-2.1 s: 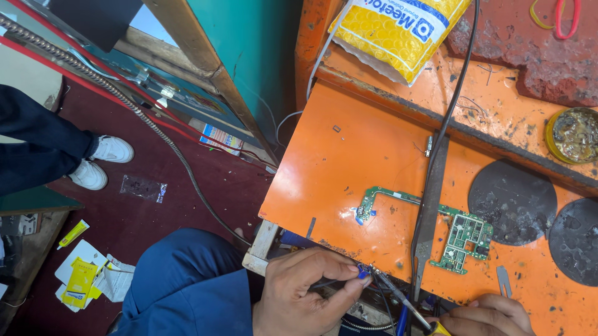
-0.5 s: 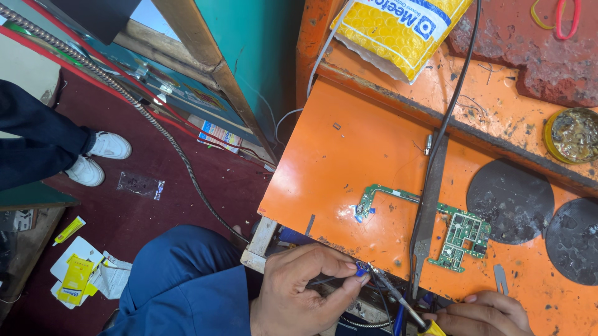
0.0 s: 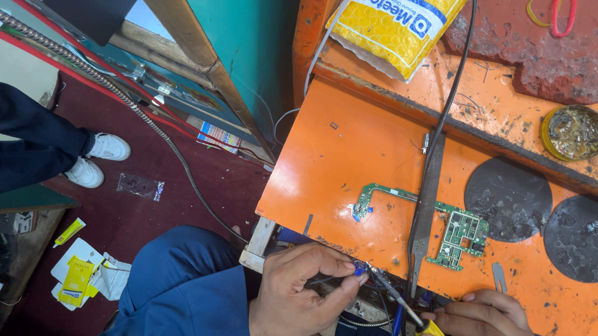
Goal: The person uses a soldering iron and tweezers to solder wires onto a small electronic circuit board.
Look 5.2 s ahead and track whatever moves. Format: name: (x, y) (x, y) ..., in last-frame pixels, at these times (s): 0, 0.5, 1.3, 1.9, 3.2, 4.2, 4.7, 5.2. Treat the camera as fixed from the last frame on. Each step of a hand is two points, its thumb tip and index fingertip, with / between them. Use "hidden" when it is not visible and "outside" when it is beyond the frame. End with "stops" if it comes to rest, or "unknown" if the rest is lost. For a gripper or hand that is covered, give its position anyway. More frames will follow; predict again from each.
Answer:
yellow-handled soldering iron: (430, 329) (433, 329) (434, 329) (435, 330) (452, 333) (434, 328) outside (540, 308)
small blue wired component with circuit board: (360, 268) (361, 269) (361, 271) (358, 268) (380, 318) (382, 326) hidden hidden
left hand: (358, 279)/(344, 272) (359, 279)/(344, 272) (357, 280)/(347, 275) (355, 277)/(346, 274) (369, 325)/(370, 322) (375, 326)/(369, 325) outside (396, 320)/(391, 306)
right hand: (442, 319)/(434, 315) (442, 317)/(437, 319) (443, 318)/(438, 318) (445, 321)/(443, 320) (409, 330)/(413, 314) (385, 325)/(425, 334) (397, 320)/(436, 320) (430, 301)/(468, 284)

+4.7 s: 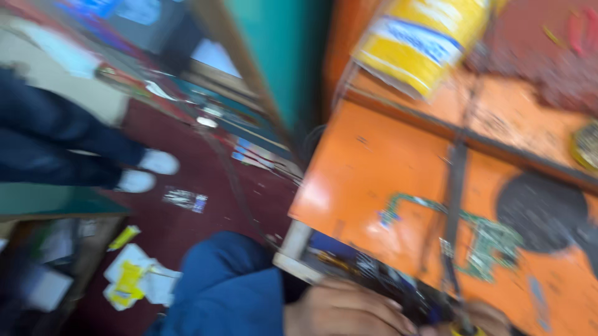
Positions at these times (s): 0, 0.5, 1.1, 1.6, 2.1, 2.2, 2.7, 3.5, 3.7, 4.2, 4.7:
yellow-handled soldering iron: (462, 325) (532, 291) outside outside (429, 307) (426, 310) (424, 306) (418, 307) (417, 307) (422, 309) (414, 307)
left hand: outside/(390, 328) (395, 312)/(391, 299) (347, 260)/(338, 256) (345, 264)/(334, 262) (351, 266)/(339, 263) (352, 265)/(341, 261) (347, 260)/(342, 252) (345, 260)/(340, 255) stops
right hand: (398, 313)/(432, 309) (428, 291)/(461, 272) outside outside (441, 314)/(442, 300) (436, 311)/(439, 299) (436, 313)/(432, 298) (432, 312)/(425, 301) (429, 312)/(422, 302) (433, 313)/(427, 303) (426, 314)/(422, 300)

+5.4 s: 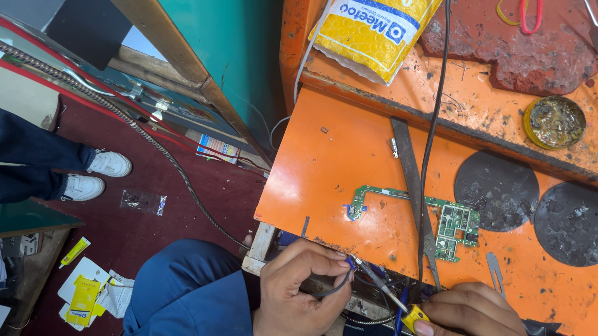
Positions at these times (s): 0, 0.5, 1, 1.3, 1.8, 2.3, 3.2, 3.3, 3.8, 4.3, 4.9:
right hand: (416, 319)/(423, 308) (417, 323)/(427, 311) (420, 327)/(424, 313) (422, 328)/(419, 316) (429, 327)/(422, 317) (421, 325)/(415, 319) (423, 326)/(418, 313) (423, 326)/(417, 314) (424, 324)/(417, 315) (427, 325)/(421, 314) (408, 320)/(427, 309)

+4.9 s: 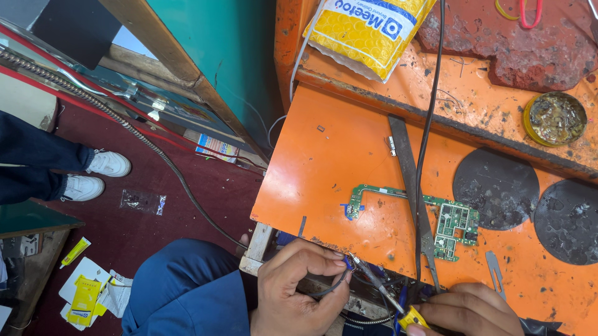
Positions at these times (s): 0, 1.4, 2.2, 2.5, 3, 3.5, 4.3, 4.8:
right hand: (408, 320)/(427, 309) (413, 321)/(427, 304) (407, 326)/(416, 309) (400, 326)/(411, 315) (402, 326)/(418, 308) (401, 325)/(415, 313) (402, 331)/(404, 326) (414, 330)/(411, 324)

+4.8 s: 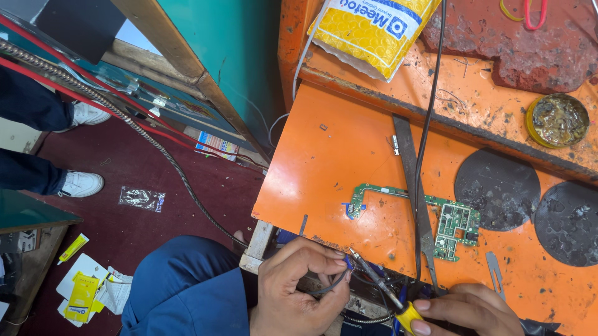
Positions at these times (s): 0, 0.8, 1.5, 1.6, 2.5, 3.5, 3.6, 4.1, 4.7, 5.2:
yellow-handled soldering iron: (409, 317) (407, 318) (406, 318) (406, 318) (409, 317) (432, 320) (443, 321) outside outside (528, 201)
left hand: (344, 274)/(335, 268) (344, 274)/(335, 269) (344, 274)/(335, 269) (344, 274)/(335, 269) (344, 275)/(335, 268) (347, 278)/(347, 272) (348, 277)/(348, 271) (348, 274)/(340, 271) (336, 277)/(329, 275) (335, 279)/(329, 275)
right hand: (414, 328)/(412, 322) (414, 328)/(410, 326) (409, 329)/(414, 317) (410, 330)/(412, 320) (417, 329)/(414, 318) (452, 327)/(442, 302) (456, 310)/(443, 304) outside outside (513, 198)/(550, 190)

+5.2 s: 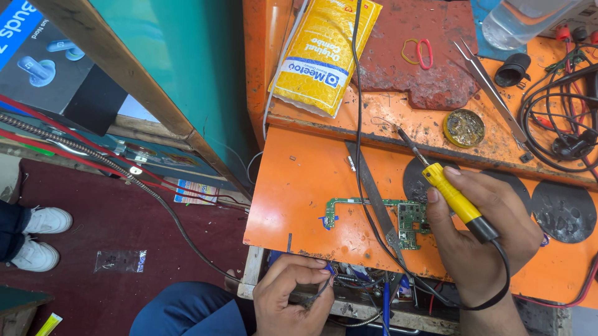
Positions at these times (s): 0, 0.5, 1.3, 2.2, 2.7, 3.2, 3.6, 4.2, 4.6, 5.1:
yellow-handled soldering iron: (443, 185) (449, 190) (400, 306) (399, 307) (396, 306) (399, 306) (397, 305) stops
right hand: (435, 185)/(452, 174) (441, 198)/(457, 188) (414, 306)/(414, 293) (411, 307)/(409, 298) (407, 309)/(405, 302) (412, 306)/(408, 300) (411, 307)/(406, 301) (409, 309)/(403, 304) (406, 310)/(400, 307) (406, 310)/(401, 308)

